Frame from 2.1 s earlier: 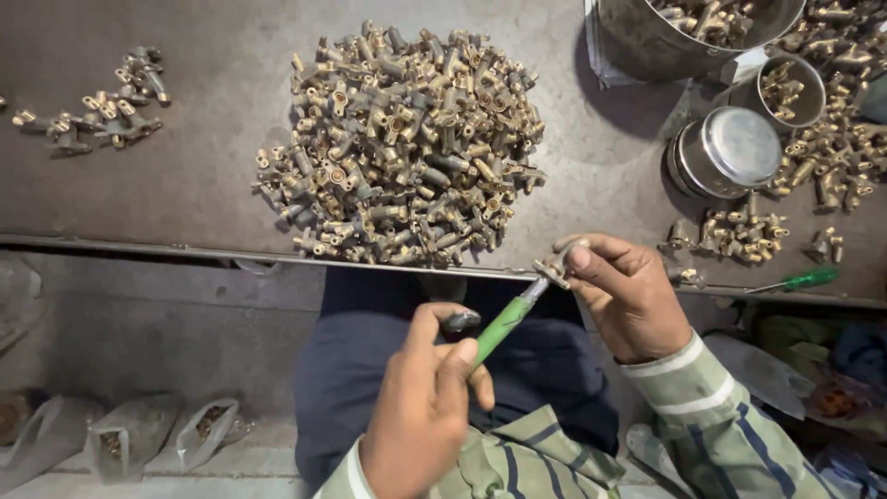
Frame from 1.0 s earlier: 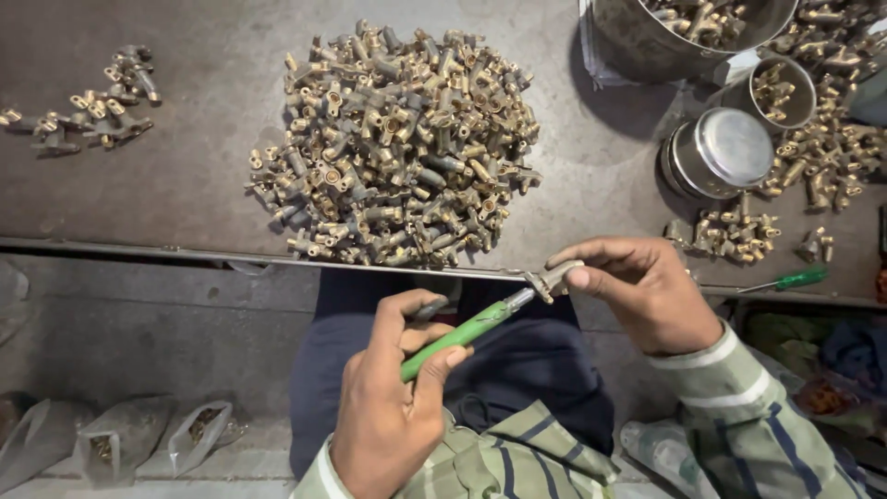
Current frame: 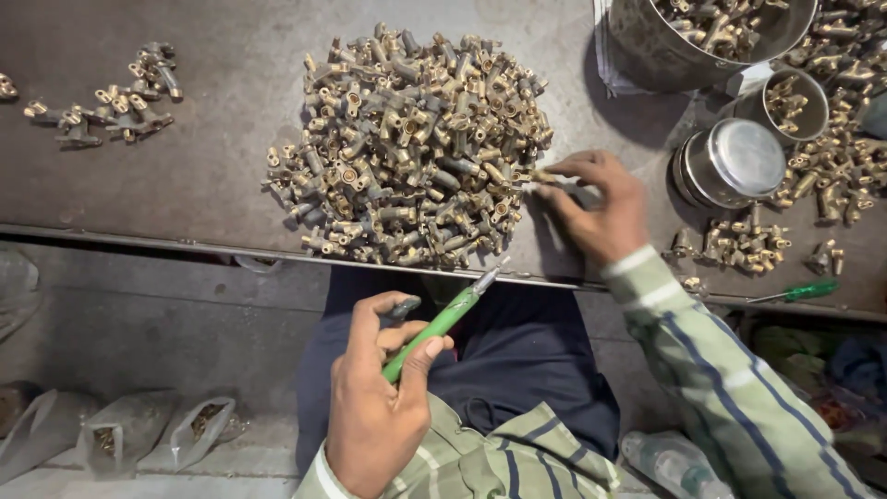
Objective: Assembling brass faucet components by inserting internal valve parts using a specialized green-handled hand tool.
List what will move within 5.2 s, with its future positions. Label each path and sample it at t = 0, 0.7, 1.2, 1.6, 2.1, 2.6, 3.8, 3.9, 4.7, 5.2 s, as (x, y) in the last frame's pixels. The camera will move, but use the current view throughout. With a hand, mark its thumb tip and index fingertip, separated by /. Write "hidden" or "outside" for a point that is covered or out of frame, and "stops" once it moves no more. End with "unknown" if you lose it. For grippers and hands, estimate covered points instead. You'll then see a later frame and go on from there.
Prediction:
green-handled hand tool: (441, 323) (480, 329) (433, 324) (488, 329) (477, 336) (482, 337) (524, 346) (563, 353) (629, 400) (615, 383)
brass valve body: (538, 177) (553, 276) (478, 276) (610, 241) (560, 289) (559, 299) hidden hidden (583, 366) (588, 306)
left hand: (430, 337)/(407, 300) (468, 341)/(457, 299) (423, 340)/(404, 308) (474, 338)/(460, 295) (489, 346)/(445, 286) (479, 353)/(473, 308) (520, 349)/(492, 286) (522, 354)/(496, 282) (456, 353)/(528, 276) (511, 360)/(520, 284)
right hand: (546, 192)/(550, 172) (556, 287)/(541, 258) (562, 249)/(546, 226) (629, 223)/(620, 206) (595, 262)/(552, 271) (561, 275)/(547, 284) (552, 312)/(519, 292) (574, 304)/(544, 283) (579, 336)/(550, 309) (572, 313)/(538, 286)

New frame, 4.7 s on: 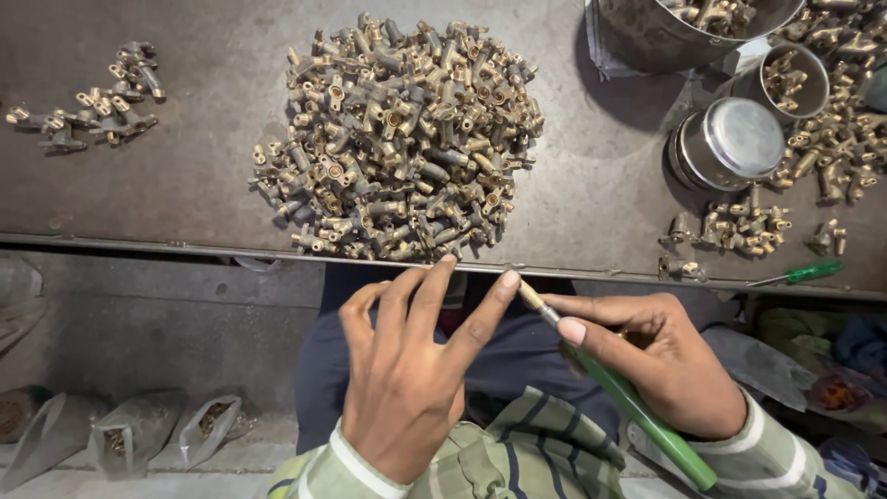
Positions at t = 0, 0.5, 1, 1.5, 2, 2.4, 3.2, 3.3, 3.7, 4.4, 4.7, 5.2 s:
green-handled hand tool: (621, 394) (606, 376) (457, 319) (461, 319) (457, 310) (469, 342) (489, 332) (477, 324) (475, 327) (451, 314) (448, 313) (405, 319)
brass valve body: (574, 360) (578, 299) (581, 240) (557, 252) (552, 254) (562, 285) (555, 254) (555, 253) (561, 251) (577, 242) hidden hidden
left hand: (443, 352)/(511, 273) (498, 357)/(503, 281) (438, 337)/(417, 302) (437, 333)/(429, 293) (423, 338)/(427, 306) (442, 348)/(432, 311) (464, 347)/(468, 324) (463, 339)/(452, 299) (470, 337)/(452, 296) (443, 329)/(414, 287) (442, 330)/(413, 292) (399, 332)/(370, 300)
right hand: (569, 330)/(540, 303) (561, 307)/(528, 280) (600, 232)/(565, 214) (587, 258)/(564, 219) (598, 229)/(560, 230) (596, 263)/(578, 251) (581, 248)/(563, 237) (579, 244)/(562, 237) (604, 230)/(575, 221) (599, 240)/(583, 222) (885, 14)/outside (529, 216)/(527, 203)

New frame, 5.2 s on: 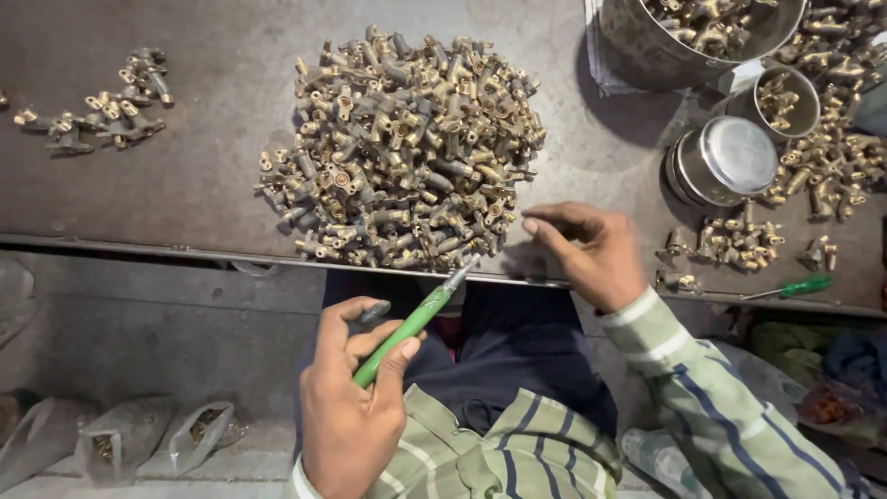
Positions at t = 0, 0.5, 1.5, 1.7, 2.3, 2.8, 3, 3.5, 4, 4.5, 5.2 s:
green-handled hand tool: (410, 326) (420, 325) (455, 317) (457, 332) (411, 327) (464, 311) (451, 325) (413, 333) (434, 323) (468, 323) (423, 332)
small tapered brass valve plug: hidden (491, 168) (540, 259) (530, 272) (475, 249) (528, 250) (526, 255) (472, 261) (497, 259) (519, 269) (519, 269)
brass valve body: hidden hidden hidden hidden (480, 141) (550, 232) (546, 233) (523, 218) (537, 224) stops
brass valve body: hidden hidden hidden hidden hidden hidden hidden hidden (526, 178) (555, 252) (475, 278)
left hand: (404, 339)/(376, 307) (413, 341)/(384, 304) (450, 334)/(439, 296) (448, 340)/(436, 300) (406, 336)/(379, 303) (461, 335)/(453, 297) (446, 332)/(424, 302) (409, 342)/(384, 314) (435, 329)/(415, 297) (466, 333)/(450, 304) (420, 343)/(398, 312)
right hand: (533, 226)/(530, 213) (498, 183)/(509, 163) (555, 270)/(545, 252) (550, 281)/(537, 271) (479, 143)/(485, 126) (568, 232)/(564, 217) (562, 232)/(558, 218) (525, 208)/(527, 196) (541, 185)/(542, 175) (577, 249)/(560, 236) (553, 244)/(533, 227)

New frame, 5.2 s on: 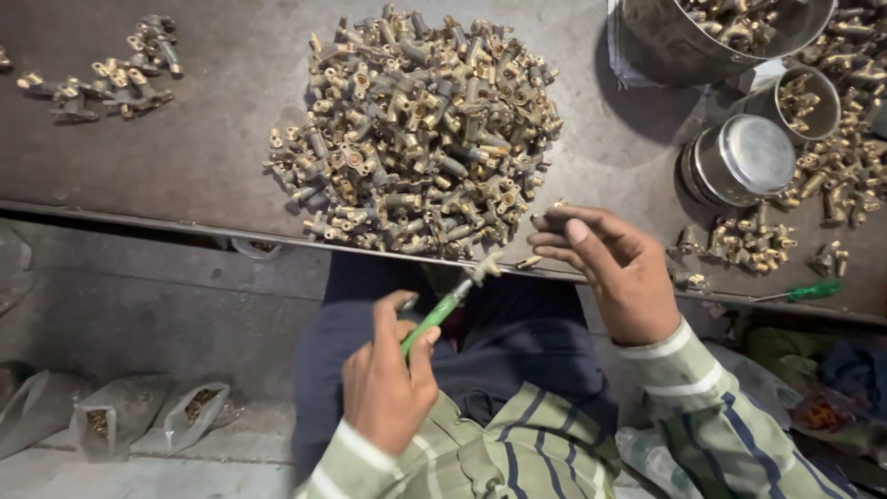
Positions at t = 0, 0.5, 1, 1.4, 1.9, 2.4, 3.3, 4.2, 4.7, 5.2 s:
green-handled hand tool: (431, 320) (487, 323) (620, 370) (626, 395) (610, 373) (465, 312) (471, 316) (479, 309) (487, 319) (484, 306)
brass valve body: (486, 268) hidden hidden hidden hidden (585, 243) (565, 264) (551, 248) (563, 248) (565, 253)
left hand: (427, 330)/(407, 299) (478, 329)/(457, 282) (498, 352)/(485, 258) (462, 312)/(531, 252) (492, 335)/(509, 257) (448, 324)/(433, 297) (448, 332)/(438, 297) (481, 313)/(463, 280) (476, 326)/(465, 292) (470, 328)/(463, 304)
right hand: (569, 236)/(548, 218) (596, 241)/(571, 225) (590, 312)/(565, 273) (585, 333)/(554, 293) (582, 308)/(545, 277) (621, 234)/(586, 222) (598, 240)/(570, 231) (575, 245)/(556, 224) (598, 235)/(577, 222) (602, 239)/(569, 234)

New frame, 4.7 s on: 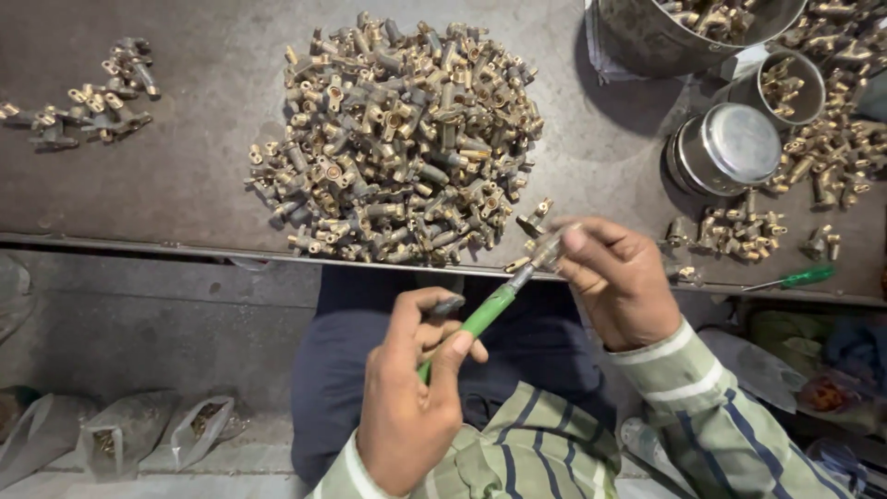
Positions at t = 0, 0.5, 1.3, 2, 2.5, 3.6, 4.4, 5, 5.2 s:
green-handled hand tool: (473, 326) (464, 315) (435, 318) (466, 313) (456, 325) (482, 331) (471, 330) (610, 366) (608, 384)
brass valve body: (535, 219) (535, 219) (535, 219) (549, 253) (538, 276) (547, 267) (593, 234) hidden hidden
left hand: (461, 334)/(449, 299) (453, 337)/(442, 315) (430, 330)/(403, 296) (466, 327)/(458, 294) (450, 350)/(462, 313) (479, 337)/(456, 292) (464, 335)/(444, 291) (486, 351)/(472, 262) (469, 334)/(493, 260)
right hand: (581, 234)/(561, 223) (581, 240)/(549, 237) (727, 82)/(714, 95) (561, 255)/(549, 233) (545, 281)/(527, 279) (549, 255)/(532, 220) (607, 210)/(586, 196) (574, 312)/(546, 268) (568, 328)/(537, 290)

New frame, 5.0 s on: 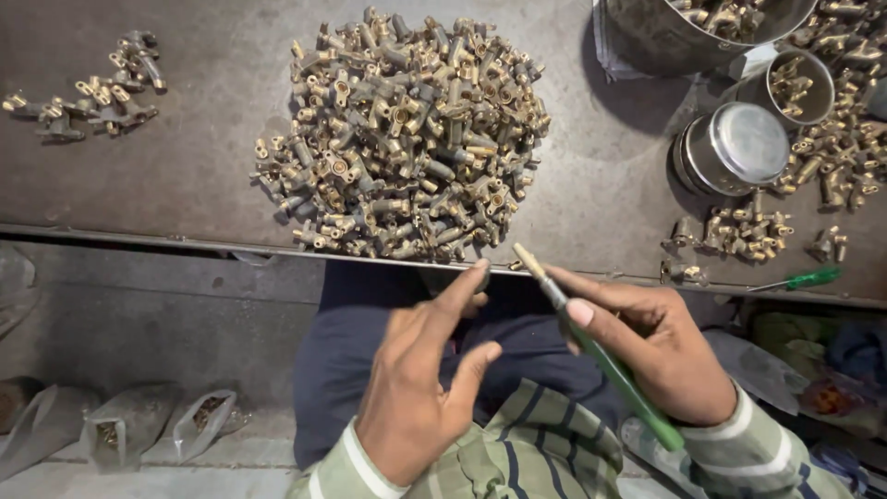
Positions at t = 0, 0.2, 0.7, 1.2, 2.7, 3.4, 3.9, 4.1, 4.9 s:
green-handled hand tool: (613, 366) (611, 385) (616, 388) (579, 351) (461, 322) (480, 323) (481, 328) (468, 314) (456, 330)
brass valve body: hidden hidden hidden hidden (549, 276) (557, 262) (570, 264) (560, 258) (538, 275)
left hand: (488, 350)/(476, 261) (472, 333)/(497, 259) (441, 338)/(511, 260) (495, 340)/(458, 245) (435, 340)/(452, 327) (476, 341)/(466, 294) (470, 334)/(453, 294) (446, 331)/(447, 314) (441, 348)/(430, 326)
right hand: (577, 312)/(549, 268) (571, 327)/(540, 289) (579, 320)/(538, 290) (561, 288)/(519, 262) (562, 265)/(548, 258) (576, 257)/(560, 241) (572, 256)/(549, 227) (611, 229)/(561, 215) (579, 286)/(550, 232)

